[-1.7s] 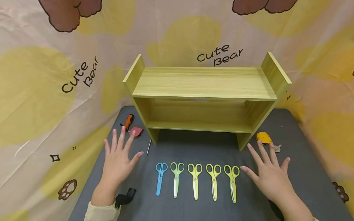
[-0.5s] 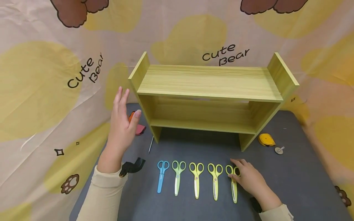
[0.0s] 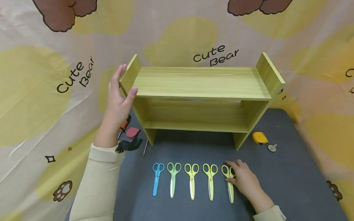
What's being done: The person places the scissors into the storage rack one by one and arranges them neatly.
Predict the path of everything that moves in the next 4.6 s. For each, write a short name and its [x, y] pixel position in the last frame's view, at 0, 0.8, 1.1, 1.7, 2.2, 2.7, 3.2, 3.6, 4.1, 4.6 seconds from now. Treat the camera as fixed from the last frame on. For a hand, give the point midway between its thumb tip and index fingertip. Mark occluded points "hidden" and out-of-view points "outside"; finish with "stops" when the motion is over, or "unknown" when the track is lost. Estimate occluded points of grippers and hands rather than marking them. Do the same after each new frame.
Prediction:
yellow scissors: [230, 179] [232, 182] [232, 174] [251, 121] [247, 92] [246, 82] stops
yellow scissors: [210, 178] [210, 178] [210, 178] [210, 178] [210, 178] [210, 178] [210, 178] [210, 178] [211, 180] [220, 187]
left hand: [128, 76] [142, 105] [145, 115] [144, 115] [150, 122] [154, 120] stops
right hand: [224, 173] [229, 177] [228, 172] [262, 128] [253, 98] [248, 95] [250, 101] [206, 161] [207, 173] [214, 181]

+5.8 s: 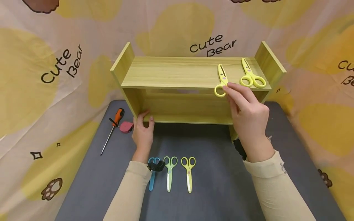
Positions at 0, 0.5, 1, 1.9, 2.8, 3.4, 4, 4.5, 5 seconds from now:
yellow scissors: [223, 81] [223, 73] stops
yellow scissors: [189, 171] [189, 171] [189, 171] [189, 173] [196, 142] [196, 87] [196, 73] stops
right hand: [225, 89] [223, 86] [219, 107] [183, 166] [195, 146] [193, 95] [195, 89] [196, 89] [184, 129]

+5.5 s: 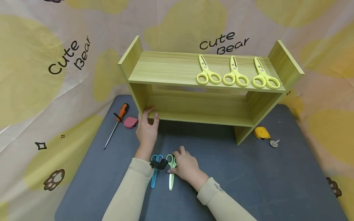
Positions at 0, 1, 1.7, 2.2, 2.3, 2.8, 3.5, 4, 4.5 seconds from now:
green scissors: [172, 169] [193, 165] [177, 81] [178, 68] stops
right hand: [169, 163] [189, 166] [174, 92] [170, 84] [169, 84] [188, 92] [191, 85] [229, 83] [210, 86]

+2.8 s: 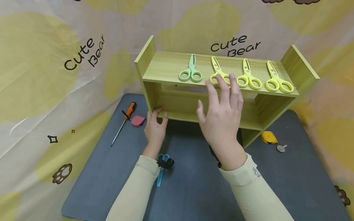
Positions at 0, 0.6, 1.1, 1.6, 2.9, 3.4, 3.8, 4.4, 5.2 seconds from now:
blue scissors: [161, 169] [161, 169] [161, 169] [161, 169] [161, 169] [161, 170] [162, 171] [174, 168] [198, 158]
right hand: [201, 92] [204, 85] [242, 85] [224, 87] [164, 197] [154, 181] [159, 177] [177, 173] [200, 162]

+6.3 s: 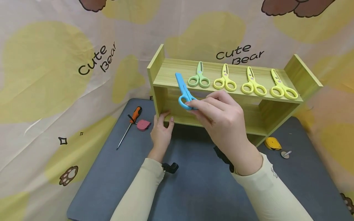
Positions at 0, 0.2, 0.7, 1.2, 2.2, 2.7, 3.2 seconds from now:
blue scissors: [185, 93] [180, 94] [175, 85] [171, 90] [173, 81] [174, 75] hidden
right hand: [186, 108] [185, 98] [178, 90] [173, 97] [166, 96] [169, 81] unknown

